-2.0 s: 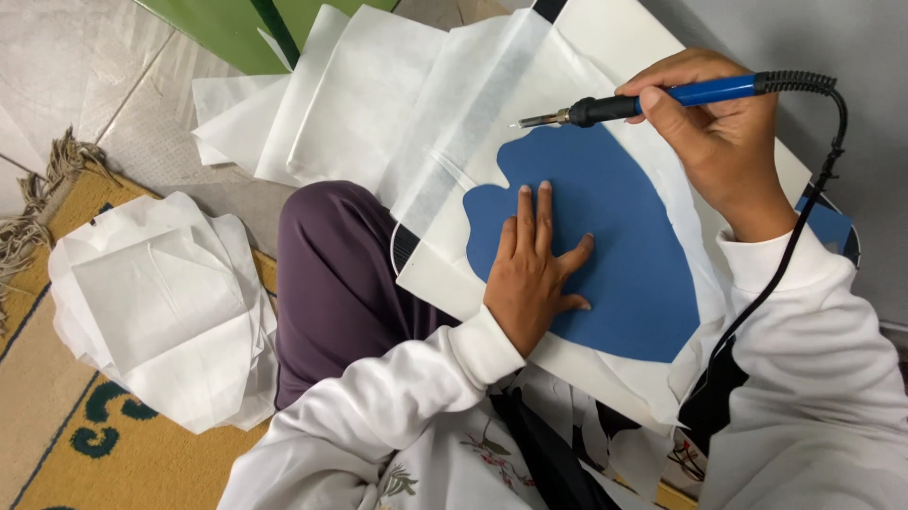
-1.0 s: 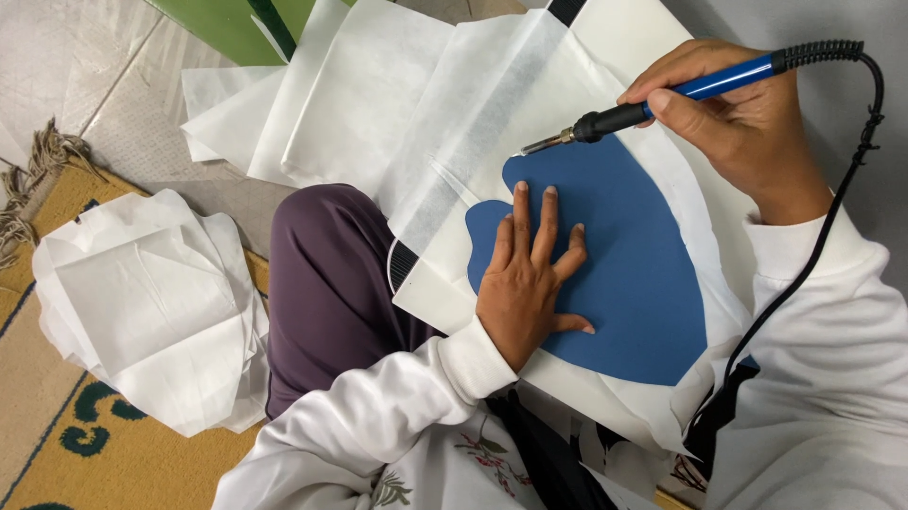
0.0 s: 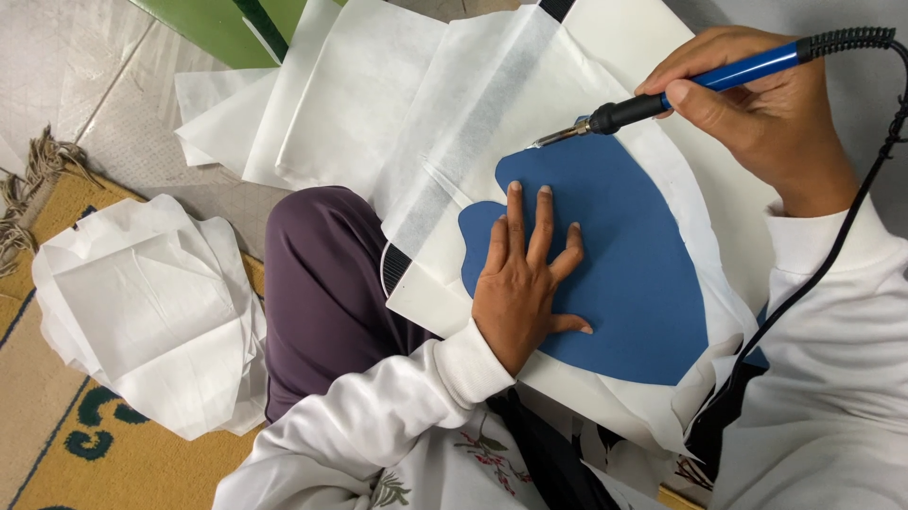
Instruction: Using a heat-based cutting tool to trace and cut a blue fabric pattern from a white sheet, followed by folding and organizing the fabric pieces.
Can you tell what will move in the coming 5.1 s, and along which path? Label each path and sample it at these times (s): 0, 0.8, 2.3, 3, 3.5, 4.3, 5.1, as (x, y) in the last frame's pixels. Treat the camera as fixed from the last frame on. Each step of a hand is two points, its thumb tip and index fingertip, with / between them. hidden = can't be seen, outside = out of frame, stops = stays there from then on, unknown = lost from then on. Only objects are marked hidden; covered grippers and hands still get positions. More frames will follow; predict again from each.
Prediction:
blue soldering iron: (688, 91) (705, 80) (730, 77) (742, 58) (758, 55) (694, 125) (601, 181)
right hand: (664, 82)/(651, 88) (678, 72)/(666, 76) (707, 73)/(693, 74) (715, 47)/(707, 55) (730, 43)/(715, 54) (661, 110)/(646, 116) (562, 169)/(562, 166)

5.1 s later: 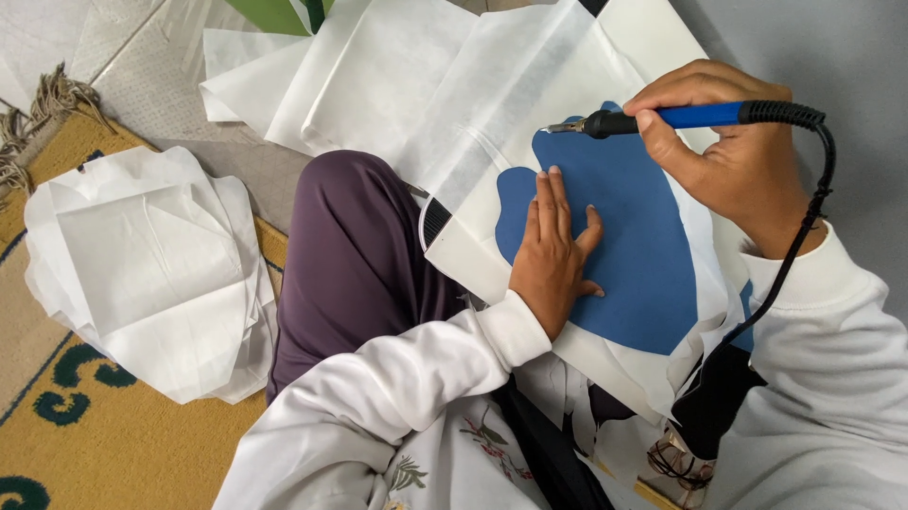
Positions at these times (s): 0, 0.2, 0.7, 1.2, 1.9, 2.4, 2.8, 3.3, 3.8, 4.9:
blue soldering iron: (667, 119) (664, 122) (658, 130) (672, 145) (666, 150) (677, 159) (676, 159) (656, 150) (639, 127) (642, 62)
blue petal-shaped template: (613, 234) (612, 234) (610, 235) (610, 236) (609, 234) (609, 234) (609, 233) (607, 231) (604, 228) (599, 220)
right hand: (635, 107)/(632, 107) (633, 110)/(627, 111) (625, 118)/(620, 119) (640, 133)/(629, 136) (635, 140)/(626, 143) (641, 152)/(634, 153) (642, 153)/(636, 152) (619, 149)/(613, 147) (602, 130)/(600, 129) (599, 69)/(599, 69)

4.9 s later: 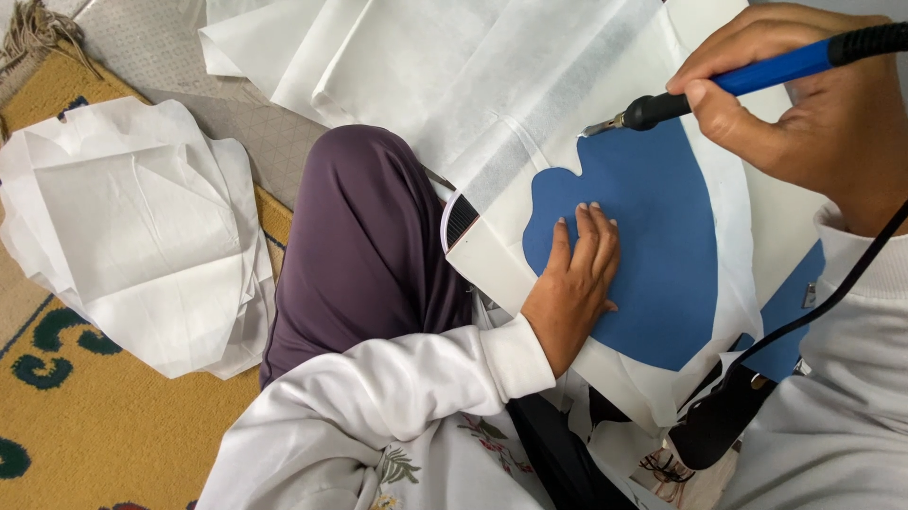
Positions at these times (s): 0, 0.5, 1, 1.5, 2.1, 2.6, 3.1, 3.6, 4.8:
blue soldering iron: (738, 82) (748, 81) (760, 77) (735, 144) (692, 171) (654, 214) (626, 237) (612, 265) (621, 303)
blue petal-shaped template: (636, 238) (636, 237) (636, 238) (634, 245) (632, 247) (631, 251) stops
left hand: (612, 306)/(612, 221) (612, 304)/(613, 220) (613, 308)/(612, 224) (610, 313)/(610, 233) stops
right hand: (682, 83)/(682, 82) (701, 75)/(693, 77) (713, 71)/(715, 70) (687, 134)/(682, 133) (646, 160)/(639, 161) (615, 204)/(608, 194) (590, 223)/(587, 217) (579, 254)/(576, 247) (592, 290)/(585, 285)

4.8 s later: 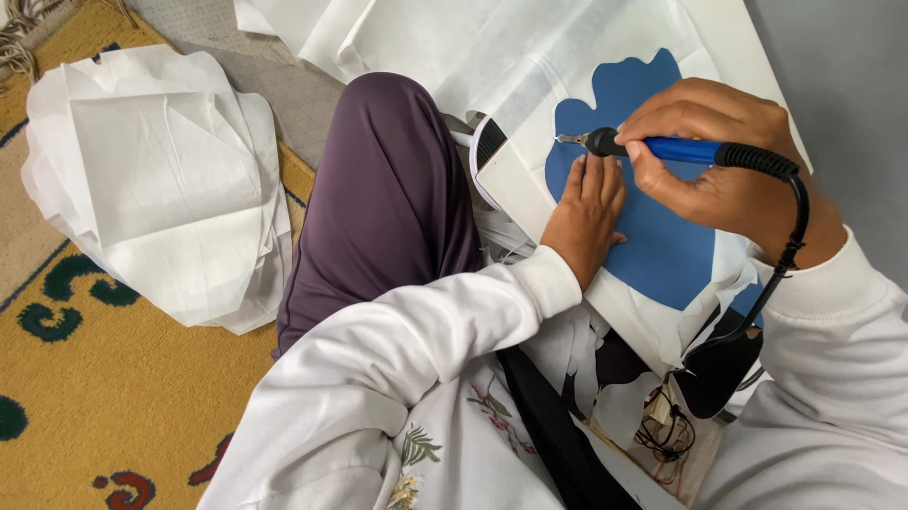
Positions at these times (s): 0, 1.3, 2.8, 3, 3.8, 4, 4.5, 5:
blue soldering iron: (658, 147) (650, 181) hidden outside (822, 305) (806, 289) stops
blue petal-shaped template: (640, 181) (641, 182) (664, 210) (662, 198) (665, 199) (665, 197) (661, 198) (657, 201)
blue rectangular sheet: (748, 300) (748, 300) (748, 300) (748, 300) (748, 300) (748, 300) (791, 276) (778, 270)
left hand: (625, 240)/(621, 164) (625, 238)/(630, 161) (566, 196)/(622, 176) (572, 190)/(626, 173) (585, 195)/(631, 177) stops
right hand: (632, 140)/(625, 137) (619, 174)/(611, 169) unknown

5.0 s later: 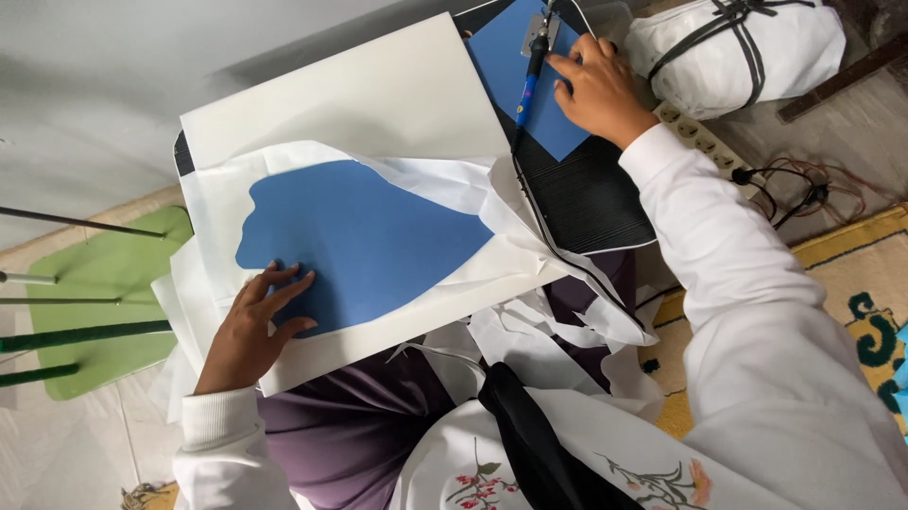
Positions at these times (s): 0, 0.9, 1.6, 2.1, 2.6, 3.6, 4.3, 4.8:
blue petal-shaped template: (352, 245) (348, 244) (335, 244) (320, 266) (320, 266) (307, 259) (348, 237) (366, 246)
blue rectangular sheet: (536, 78) (544, 100) stops
left hand: (309, 324)/(311, 277) (305, 324)/(308, 278) (306, 318)/(303, 290) (497, 385)/(477, 345) (487, 349)/(491, 372) (379, 320)/(334, 292) (387, 319)/(341, 291) (312, 335)/(219, 322)
right hand: (560, 82)/(550, 59) (544, 137)/(509, 130) (401, 251)/(385, 238) (493, 226)/(430, 207) (512, 271)/(467, 232) (416, 251)/(385, 228) (384, 195)/(399, 170) (399, 194)/(392, 179)

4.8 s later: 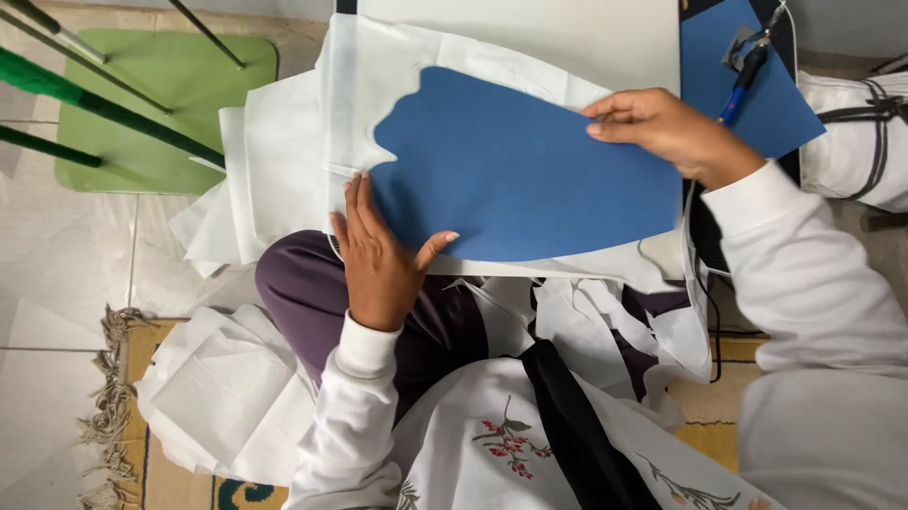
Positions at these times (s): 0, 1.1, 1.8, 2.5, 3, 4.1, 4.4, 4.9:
blue petal-shaped template: (518, 170) hidden (621, 38) stops
long white fabric sheet: (362, 135) (485, 160) (475, 166) (478, 163) (459, 163) (443, 162) (448, 168) (438, 168)
left hand: (459, 233)/(368, 179) (487, 280)/(470, 218) (520, 265)/(502, 201) (544, 261)/(533, 196) (528, 230)/(480, 162) (531, 235)/(485, 154) (528, 193)/(456, 125) (526, 192)/(457, 125)

